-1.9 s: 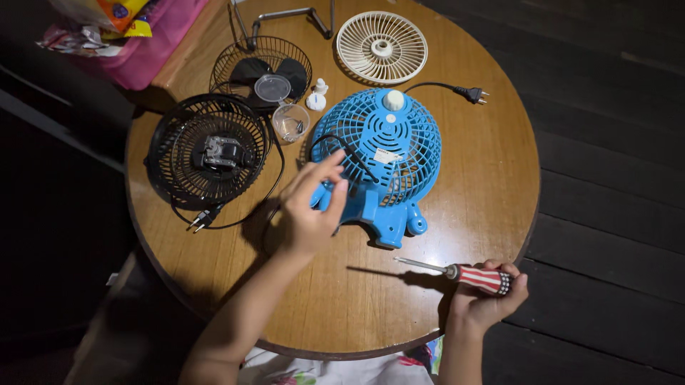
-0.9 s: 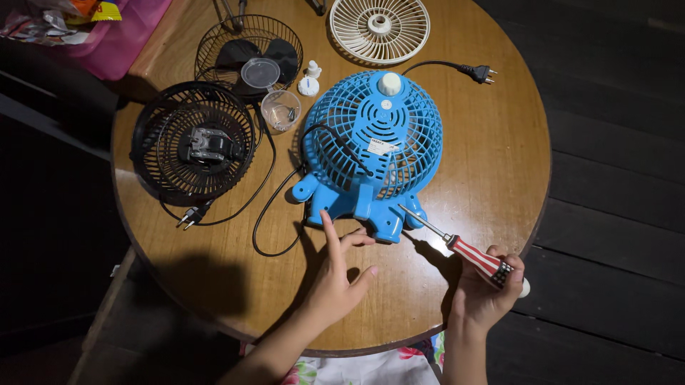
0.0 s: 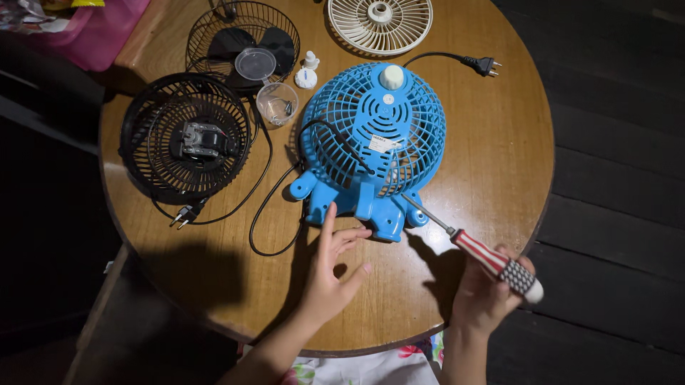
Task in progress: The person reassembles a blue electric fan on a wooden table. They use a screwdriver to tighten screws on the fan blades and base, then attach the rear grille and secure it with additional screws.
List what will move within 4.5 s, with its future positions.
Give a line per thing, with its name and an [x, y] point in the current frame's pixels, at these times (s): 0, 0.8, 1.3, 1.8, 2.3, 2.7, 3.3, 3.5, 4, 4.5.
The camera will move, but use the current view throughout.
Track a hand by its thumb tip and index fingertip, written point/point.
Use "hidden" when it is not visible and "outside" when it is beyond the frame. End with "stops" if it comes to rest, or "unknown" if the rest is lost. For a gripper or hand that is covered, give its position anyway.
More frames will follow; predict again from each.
stars-and-stripes screwdriver: [473, 246] [485, 259] [472, 260] [442, 228] [428, 218] [425, 207] [410, 197] [411, 194] [397, 207] [411, 203]
left hand: [369, 265]/[331, 204] [377, 271]/[341, 218] [380, 274]/[351, 227] [382, 280]/[354, 228] [381, 279]/[354, 228] [381, 280]/[356, 229] [380, 273]/[353, 219] [377, 272]/[351, 215] [373, 278]/[353, 213] [371, 280]/[359, 216]
right hand: [504, 286]/[519, 259] [521, 282]/[554, 265] [511, 288]/[528, 255] [453, 249]/[491, 210] [432, 231]/[474, 196] [433, 211]/[500, 195] [422, 208]/[462, 174] [423, 199]/[461, 165] [398, 209]/[427, 172] [414, 181]/[427, 149]

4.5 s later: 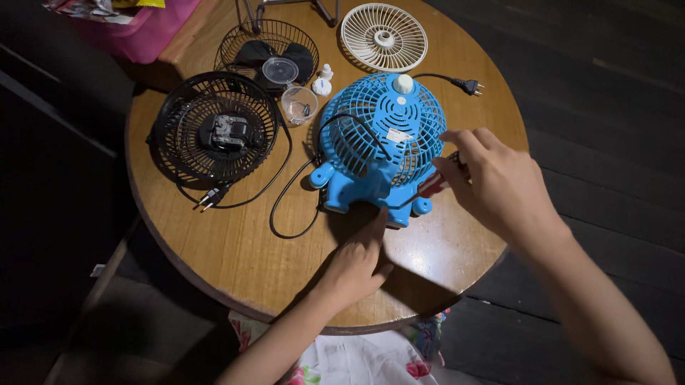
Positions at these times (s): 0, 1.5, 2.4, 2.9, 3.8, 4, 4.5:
stars-and-stripes screwdriver: [436, 183] [434, 175] [446, 182] [478, 187] [484, 224] [486, 223] [480, 217]
left hand: [389, 268]/[379, 207] [391, 273]/[384, 217] [394, 275]/[389, 219] [396, 278]/[389, 220] [423, 196]/[438, 179] [425, 178]/[435, 172] [396, 89]/[372, 63]
right hand: [440, 163]/[449, 138] [427, 185]/[441, 165] [434, 198]/[444, 168] [490, 193]/[502, 169] [517, 228]/[512, 224] [517, 229]/[513, 224] [513, 222]/[511, 218]

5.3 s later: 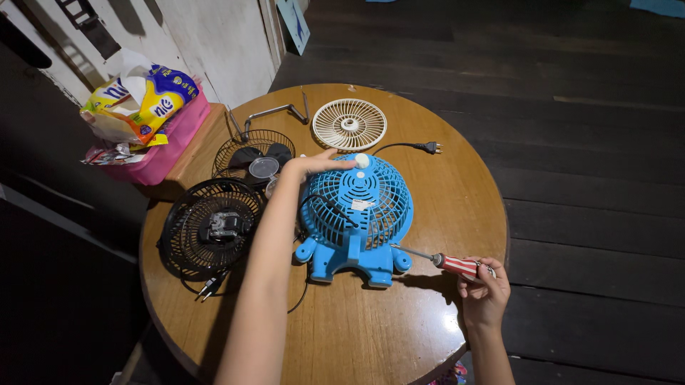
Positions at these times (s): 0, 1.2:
blue electric fan: [355, 214] [360, 154]
left hand: [351, 166]/[338, 151] [350, 141]/[318, 68]

